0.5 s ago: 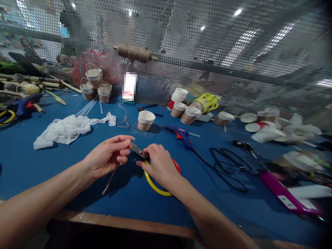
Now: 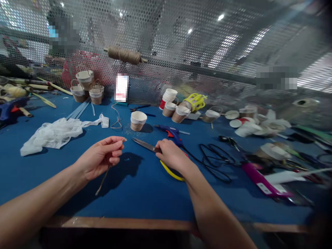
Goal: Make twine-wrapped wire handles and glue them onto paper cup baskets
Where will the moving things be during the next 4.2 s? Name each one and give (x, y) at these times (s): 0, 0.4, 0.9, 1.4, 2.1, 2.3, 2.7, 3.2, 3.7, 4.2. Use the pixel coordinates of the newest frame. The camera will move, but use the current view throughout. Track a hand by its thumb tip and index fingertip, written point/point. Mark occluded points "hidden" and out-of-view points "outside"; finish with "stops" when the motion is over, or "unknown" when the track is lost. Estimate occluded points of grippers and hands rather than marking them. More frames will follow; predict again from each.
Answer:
scissors with red and yellow handles: (162, 154) (172, 153) (172, 153) (169, 151) (172, 148) stops
blue hot glue gun: (172, 133) (170, 131) (168, 126) (164, 124) stops
left hand: (121, 144)/(123, 141) (121, 143)/(123, 140) (122, 142)/(123, 139) (122, 141)/(122, 139) (125, 143)/(124, 140) (126, 144)/(125, 142) (128, 146)/(128, 145) stops
right hand: (158, 153)/(157, 151) (171, 137)/(174, 137) (169, 132)/(172, 129) (165, 150)/(164, 146) (133, 148)/(132, 152) (129, 153)/(129, 157) (134, 148)/(132, 148) (136, 146)/(133, 147) stops

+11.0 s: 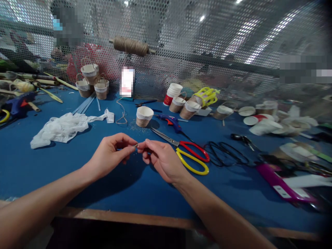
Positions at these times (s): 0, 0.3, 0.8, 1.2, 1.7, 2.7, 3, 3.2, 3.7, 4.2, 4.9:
twine-wrapped wire: (120, 160) (120, 160) (120, 161) (114, 173) (113, 173) (118, 169) (120, 171) (121, 173) (124, 174) (125, 172) (127, 174)
left hand: (137, 147)/(136, 146) (136, 149)/(135, 146) (138, 150)/(131, 145) (140, 147)/(130, 145) (143, 149)/(132, 147) (141, 147)/(137, 154) (142, 149)/(139, 157) (143, 150)/(138, 158) (144, 150)/(138, 159) (144, 151)/(137, 157) (146, 152)/(139, 159)
right hand: (144, 139)/(138, 147) (144, 139)/(138, 146) (143, 141)/(136, 149) (141, 150)/(134, 143) (142, 150)/(136, 149) (148, 142)/(141, 143) (144, 142)/(142, 143) (144, 142)/(143, 145) (144, 142)/(143, 143) (144, 143)/(141, 141) (145, 142)/(144, 145)

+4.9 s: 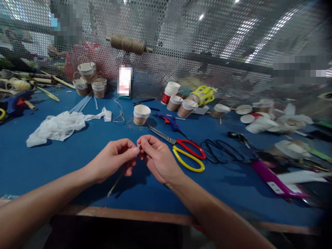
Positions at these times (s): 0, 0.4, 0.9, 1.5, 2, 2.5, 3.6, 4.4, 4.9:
twine-wrapped wire: (123, 171) (121, 168) (124, 172) (120, 170) (131, 148) (131, 141) (117, 163) (117, 163) (125, 153)
left hand: (142, 149)/(135, 156) (138, 148)/(134, 155) (141, 150)/(135, 156) (138, 148)/(131, 153) (135, 148)/(129, 152) (136, 142)/(129, 145) (137, 150)/(131, 153) (138, 151)/(130, 155) (131, 136)/(127, 143)
right hand: (141, 139)/(140, 142) (142, 137)/(137, 137) (140, 139)/(139, 143) (143, 137)/(135, 137) (148, 131)/(151, 144) (145, 134)/(146, 140) (138, 140)/(140, 144) (140, 137)/(143, 149) (139, 140)/(145, 152)

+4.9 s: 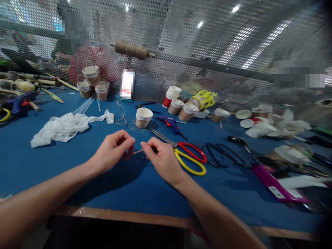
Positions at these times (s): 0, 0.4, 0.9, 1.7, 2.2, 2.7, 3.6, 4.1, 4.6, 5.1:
twine-wrapped wire: (129, 155) (131, 155) (131, 158) (122, 160) (123, 161) (123, 161) (122, 157) (123, 164) (123, 164) (126, 149)
left hand: (135, 138)/(130, 146) (139, 143)/(139, 160) (141, 151)/(140, 162) (138, 146)/(140, 157) (140, 146)/(139, 157) (138, 146)/(140, 157) (137, 141)/(138, 152) (140, 147)/(142, 159) (140, 149)/(141, 159) (137, 144)/(133, 147)
right hand: (142, 142)/(148, 155) (143, 142)/(148, 152) (143, 139)/(147, 155) (145, 140)/(139, 142) (142, 143)/(139, 144) (142, 144)/(140, 146) (142, 142)/(138, 143) (141, 143)/(143, 143) (141, 143)/(144, 143) (157, 126)/(155, 128)

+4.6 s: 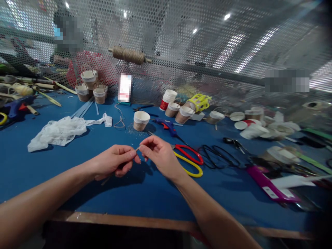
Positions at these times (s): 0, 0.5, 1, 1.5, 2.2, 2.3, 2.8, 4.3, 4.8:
twine-wrapped wire: (120, 167) (124, 152) (123, 147) (122, 145) (114, 154) (114, 154) (114, 154) (114, 154) (114, 156)
blue hot glue gun: (168, 127) (168, 127) (168, 124) (177, 122) (168, 141) (168, 142) stops
left hand: (137, 151)/(138, 162) (134, 147)/(131, 150) (132, 144)/(130, 146) (129, 140)/(130, 143) stops
right hand: (139, 146)/(141, 145) (154, 129)/(153, 131) (168, 128)/(168, 128) (168, 137)/(168, 137) (157, 149)/(157, 157) (157, 150)/(157, 157) (157, 151)/(158, 160) (157, 149)/(159, 160) (156, 151)/(158, 157)

